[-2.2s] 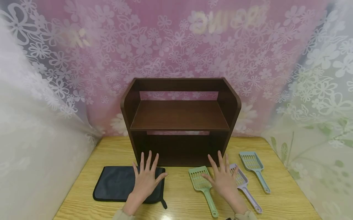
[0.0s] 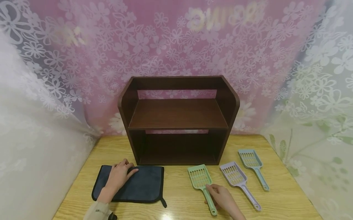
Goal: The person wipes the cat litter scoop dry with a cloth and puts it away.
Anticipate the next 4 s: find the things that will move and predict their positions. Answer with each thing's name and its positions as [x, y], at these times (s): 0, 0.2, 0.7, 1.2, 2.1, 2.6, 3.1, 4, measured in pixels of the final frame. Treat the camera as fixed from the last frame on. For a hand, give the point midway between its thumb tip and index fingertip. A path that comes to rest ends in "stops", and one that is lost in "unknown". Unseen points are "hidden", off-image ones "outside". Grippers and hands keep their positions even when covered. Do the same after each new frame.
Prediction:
dark blue cloth: [129, 183] [129, 184] [131, 184] [137, 178] [146, 173] [154, 173] [154, 174] [151, 161]
green litter scoop: [202, 183] [203, 183] [204, 182] [204, 179] [203, 177] [203, 174] [202, 168] [188, 172]
left hand: [140, 169] [139, 170] [139, 169] [140, 163] [150, 156] [155, 156] [159, 155] [174, 150]
right hand: [209, 187] [209, 188] [214, 184] [214, 182] [213, 181] [212, 180] [208, 174] [199, 179]

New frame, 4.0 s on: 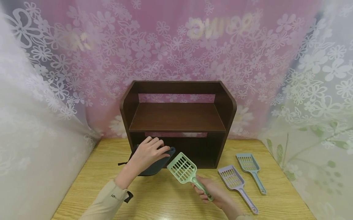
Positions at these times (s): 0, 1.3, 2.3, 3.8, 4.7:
dark blue cloth: [151, 161] [166, 160] [167, 159] [164, 168] [163, 161]
green litter scoop: [187, 173] [185, 168] [186, 169] [188, 169] [190, 166]
left hand: [173, 152] [193, 167] [193, 166] [190, 159] [187, 170]

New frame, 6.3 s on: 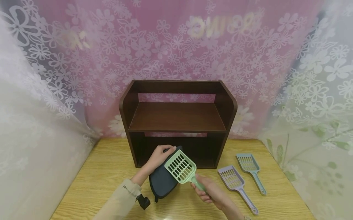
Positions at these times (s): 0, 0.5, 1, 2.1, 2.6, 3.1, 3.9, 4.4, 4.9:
dark blue cloth: [164, 175] [164, 176] [162, 181] [164, 176] [162, 174] [157, 174] [166, 173] [179, 170] [188, 178]
green litter scoop: [185, 172] [187, 171] [193, 166] [179, 184] [180, 182] [187, 182] [195, 164] [191, 163] [195, 157]
left hand: [180, 149] [180, 150] [178, 155] [192, 168] [188, 164] [179, 159] [179, 151] [178, 148] [186, 156]
right hand: [198, 181] [200, 180] [205, 174] [196, 186] [196, 184] [203, 184] [206, 172] [200, 173] [200, 166]

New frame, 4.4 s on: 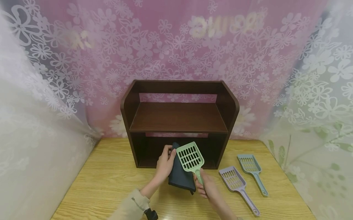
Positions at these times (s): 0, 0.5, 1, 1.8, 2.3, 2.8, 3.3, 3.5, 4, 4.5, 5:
dark blue cloth: [180, 170] [189, 178] [184, 175] [169, 179] [167, 178] [162, 184] [159, 183] [157, 183] [154, 185] [150, 184] [149, 185]
green litter scoop: [192, 163] [196, 158] [193, 161] [185, 174] [186, 174] [190, 162] [186, 136] [182, 125] [166, 111] [159, 109] [152, 110]
left hand: [179, 149] [187, 157] [182, 153] [182, 151] [180, 152] [175, 160] [175, 162] [174, 165] [170, 167] [167, 167] [166, 168]
right hand: [202, 173] [201, 167] [201, 171] [198, 184] [200, 183] [203, 172] [197, 148] [192, 136] [175, 117] [163, 114] [158, 116]

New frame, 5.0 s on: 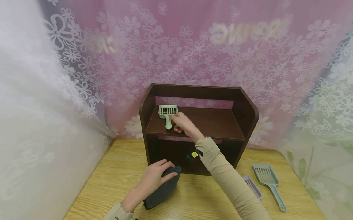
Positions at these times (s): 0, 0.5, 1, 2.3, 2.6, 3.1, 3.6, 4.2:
dark blue cloth: [163, 188] [164, 188] [168, 188] [174, 186] stops
purple litter scoop: [253, 190] [253, 190] [253, 190] [253, 190] [253, 190] [253, 190] [255, 196] [258, 197]
left hand: [180, 172] [181, 172] [185, 171] [191, 172] stops
right hand: [174, 120] [173, 121] [191, 122] [247, 163] [260, 177] [270, 194] [266, 201] [259, 201]

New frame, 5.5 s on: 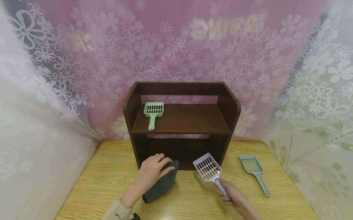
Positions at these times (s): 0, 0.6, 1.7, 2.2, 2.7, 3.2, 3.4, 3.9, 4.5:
dark blue cloth: [162, 182] [163, 166] [171, 159] [166, 163] [164, 172] [166, 166] [172, 161] [174, 157] [178, 153]
purple litter scoop: [211, 174] [194, 170] [188, 169] [189, 170] [194, 168] [191, 171] [191, 170] [192, 168] [198, 165]
left hand: [177, 165] [179, 153] [195, 165] [188, 155] [183, 156] [184, 150] [192, 157] [198, 164] [193, 168]
right hand: [220, 181] [204, 178] [197, 177] [198, 179] [205, 177] [202, 180] [200, 178] [200, 177] [206, 173]

